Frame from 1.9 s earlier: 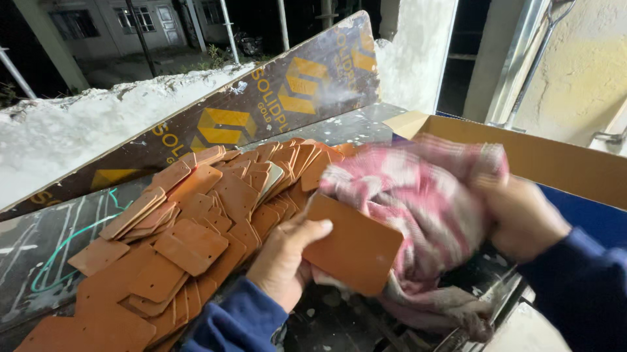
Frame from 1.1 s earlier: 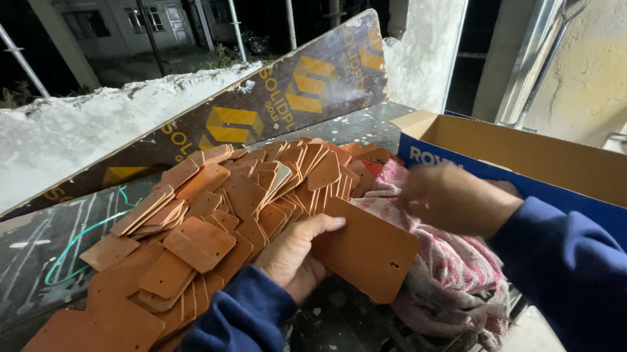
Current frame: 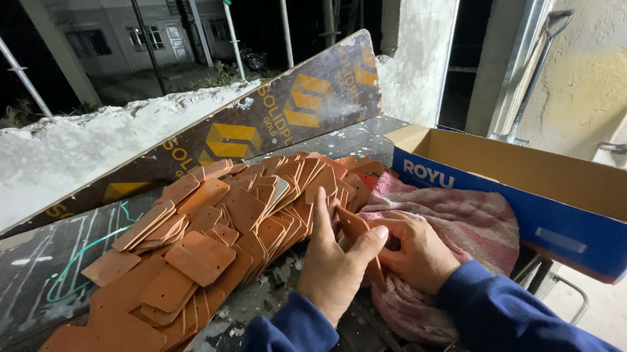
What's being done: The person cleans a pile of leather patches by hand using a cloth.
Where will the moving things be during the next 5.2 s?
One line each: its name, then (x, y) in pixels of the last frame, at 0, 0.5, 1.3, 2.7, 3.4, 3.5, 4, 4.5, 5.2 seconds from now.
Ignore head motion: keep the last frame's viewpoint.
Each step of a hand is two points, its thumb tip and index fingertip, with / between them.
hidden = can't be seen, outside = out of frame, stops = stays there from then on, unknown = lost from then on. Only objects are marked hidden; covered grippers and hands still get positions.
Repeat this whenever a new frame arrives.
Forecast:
pink and white striped cloth: (446, 244) (430, 255) (448, 246) (449, 240) (446, 239) (449, 238) (452, 241) (452, 239) (450, 244)
orange-brown leather patch: (361, 242) (340, 223) hidden (326, 220) (328, 236) (315, 226) (313, 229) (322, 231) (340, 253)
left hand: (380, 229)/(322, 190) (368, 240)/(315, 177) (371, 277)/(327, 217) (331, 210)/(331, 208) (307, 217)/(314, 205) (294, 218)/(302, 204) (282, 216)/(304, 206) (303, 214)/(339, 212) (321, 227)/(336, 221)
right hand: (367, 249)/(364, 223) (396, 218)/(388, 206) (357, 240)/(359, 231) (345, 228)/(344, 216) (342, 225)/(342, 217) (328, 236)/(326, 228) (332, 247)/(328, 239) (327, 243)/(320, 228) (347, 216)/(344, 208)

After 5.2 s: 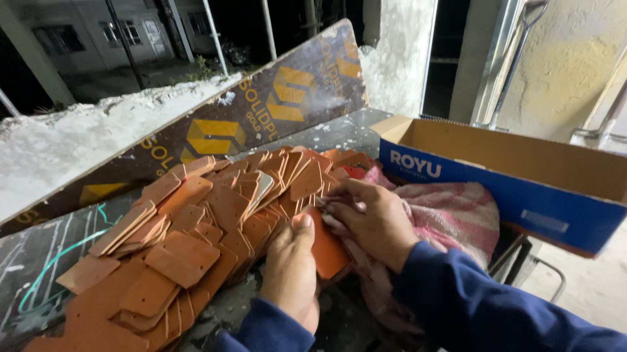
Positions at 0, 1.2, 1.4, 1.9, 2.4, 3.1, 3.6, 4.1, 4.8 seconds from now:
pink and white striped cloth: (431, 230) (407, 248) (414, 233) (426, 235) (427, 231) (429, 233) (422, 227) (421, 235) (434, 237)
orange-brown leather patch: (323, 244) (306, 232) (283, 219) (322, 247) (313, 227) (322, 245) (303, 228) (298, 231) (330, 253)
left hand: (303, 220)/(319, 213) (292, 205)/(312, 206) (264, 197)/(283, 200) (309, 208)/(333, 208) (298, 207)/(311, 214) (307, 196)/(327, 199) (290, 204)/(296, 212) (268, 205)/(289, 201) (305, 212)/(326, 211)
right hand: (329, 207)/(326, 199) (339, 214)/(334, 202) (319, 254)/(311, 250) (325, 220)/(323, 206) (321, 243)/(309, 223) (327, 207)/(326, 190) (313, 249)/(306, 233) (321, 249)/(312, 239) (339, 237)/(336, 224)

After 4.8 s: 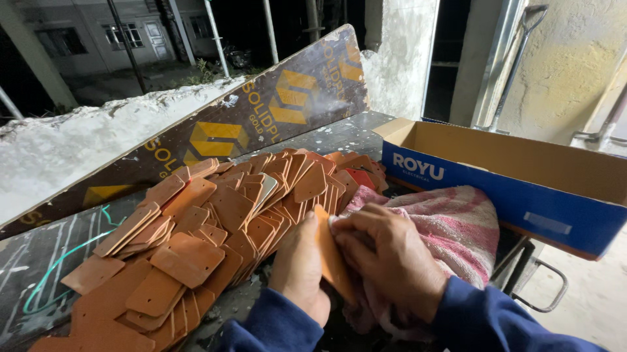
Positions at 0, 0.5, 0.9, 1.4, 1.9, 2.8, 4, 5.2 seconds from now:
pink and white striped cloth: (436, 240) (418, 260) (420, 264) (415, 258) (436, 242) (448, 241) (431, 254) (421, 262)
orange-brown leather patch: (333, 256) (344, 250) (338, 245) (323, 250) (331, 264) (337, 258) (321, 246) (327, 261)
left hand: (308, 215)/(329, 214) (318, 211)/(337, 212) (317, 208)/(337, 208) (295, 217)/(311, 211) (310, 218)/(332, 219) (308, 222)/(325, 223) (290, 213)/(308, 211) (319, 222)/(321, 220)
right hand: (342, 240)/(339, 228) (366, 243)/(359, 231) (345, 224)/(381, 239) (342, 215)/(339, 200) (326, 222)/(324, 212) (334, 229)/(335, 220) (336, 231)/(332, 217) (345, 211)/(337, 219)

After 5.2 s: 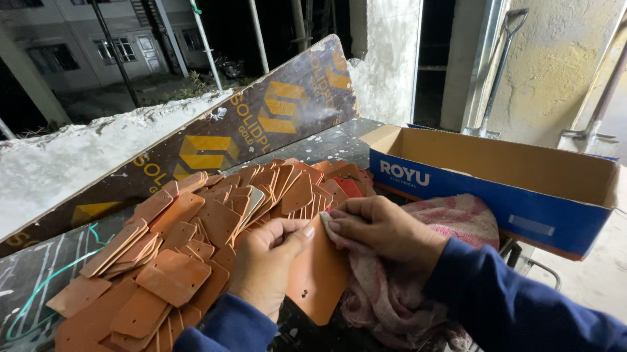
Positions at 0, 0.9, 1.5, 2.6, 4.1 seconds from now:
pink and white striped cloth: (411, 269) (423, 243) (423, 250) (436, 249) (426, 239)
orange-brown leather patch: (317, 271) (291, 235) (298, 247) (320, 260) (300, 221)
left hand: (308, 231)/(311, 229) (272, 209)/(300, 212) (273, 226)/(306, 226) (294, 225)/(328, 225) (284, 214)/(307, 216)
right hand: (333, 220)/(326, 227) (316, 274)/(309, 267) (312, 279)/(299, 265) (321, 243)/(317, 232) (313, 259)/(308, 244)

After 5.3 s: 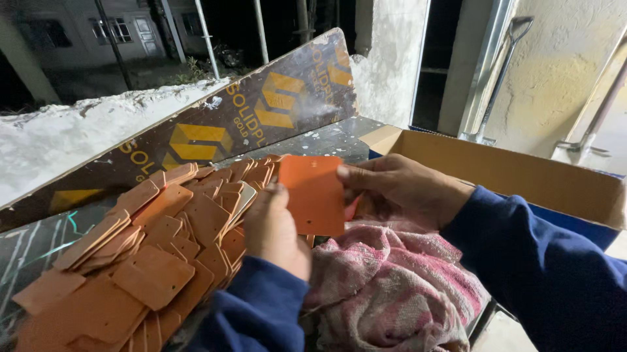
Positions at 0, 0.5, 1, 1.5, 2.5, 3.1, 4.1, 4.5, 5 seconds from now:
pink and white striped cloth: (392, 288) (392, 288) (392, 288) (392, 288) (392, 288) (397, 263) (386, 275) (420, 263) (429, 265)
orange-brown leather patch: (312, 196) (422, 128) (409, 165) hidden hidden hidden hidden hidden hidden
orange-brown leather patch: (206, 219) (206, 219) (206, 219) (206, 219) (206, 219) (206, 213) (278, 233) (286, 243) (296, 256)
left hand: (277, 184)/(288, 179) (398, 251)/(399, 240) (387, 246)/(392, 246) (392, 250)/(395, 248) (394, 246)/(398, 243) (220, 202)/(216, 196) (249, 229)/(268, 233) (281, 254)/(307, 251) (280, 252)/(300, 246)
right hand: (345, 172)/(337, 189) (440, 119)/(443, 129) (424, 166)/(421, 171) (415, 169)/(412, 177) (410, 139)/(413, 145) (304, 290)/(319, 264) (355, 202)/(360, 196) (305, 304)/(297, 287) (301, 282)/(300, 271)

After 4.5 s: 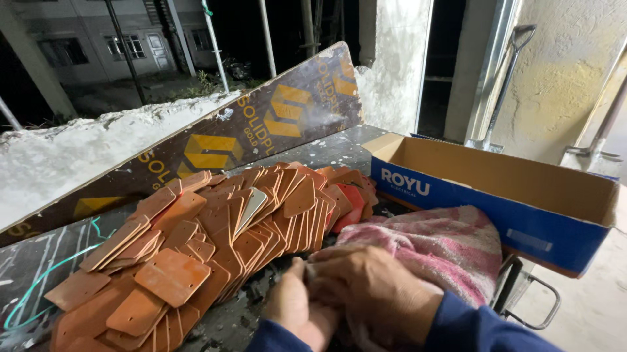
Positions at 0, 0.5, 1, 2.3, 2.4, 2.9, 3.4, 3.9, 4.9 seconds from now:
pink and white striped cloth: (426, 254) (434, 254) (438, 250) (423, 262) (417, 267) (421, 259) (417, 262) (434, 259) (434, 255)
orange-brown leather patch: (302, 240) (311, 253) (321, 266) (332, 246) (331, 237) (313, 231) (312, 258) (330, 266) (311, 264)
left hand: (298, 249)/(322, 246) (297, 247)/(315, 242) (302, 239)/(319, 230) (295, 232)/(319, 221) (294, 227)/(318, 215) (284, 221)/(312, 223) (270, 220)/(316, 218) (297, 230)/(328, 224) (275, 221)/(322, 218)
right hand: (322, 290)/(314, 276) (319, 270)/(318, 261) (321, 246)/(324, 242) (346, 206)/(345, 203) (353, 199)/(349, 205) (332, 229)/(325, 210) (332, 218)/(325, 205) (327, 234)/(327, 219) (312, 250)/(305, 238)

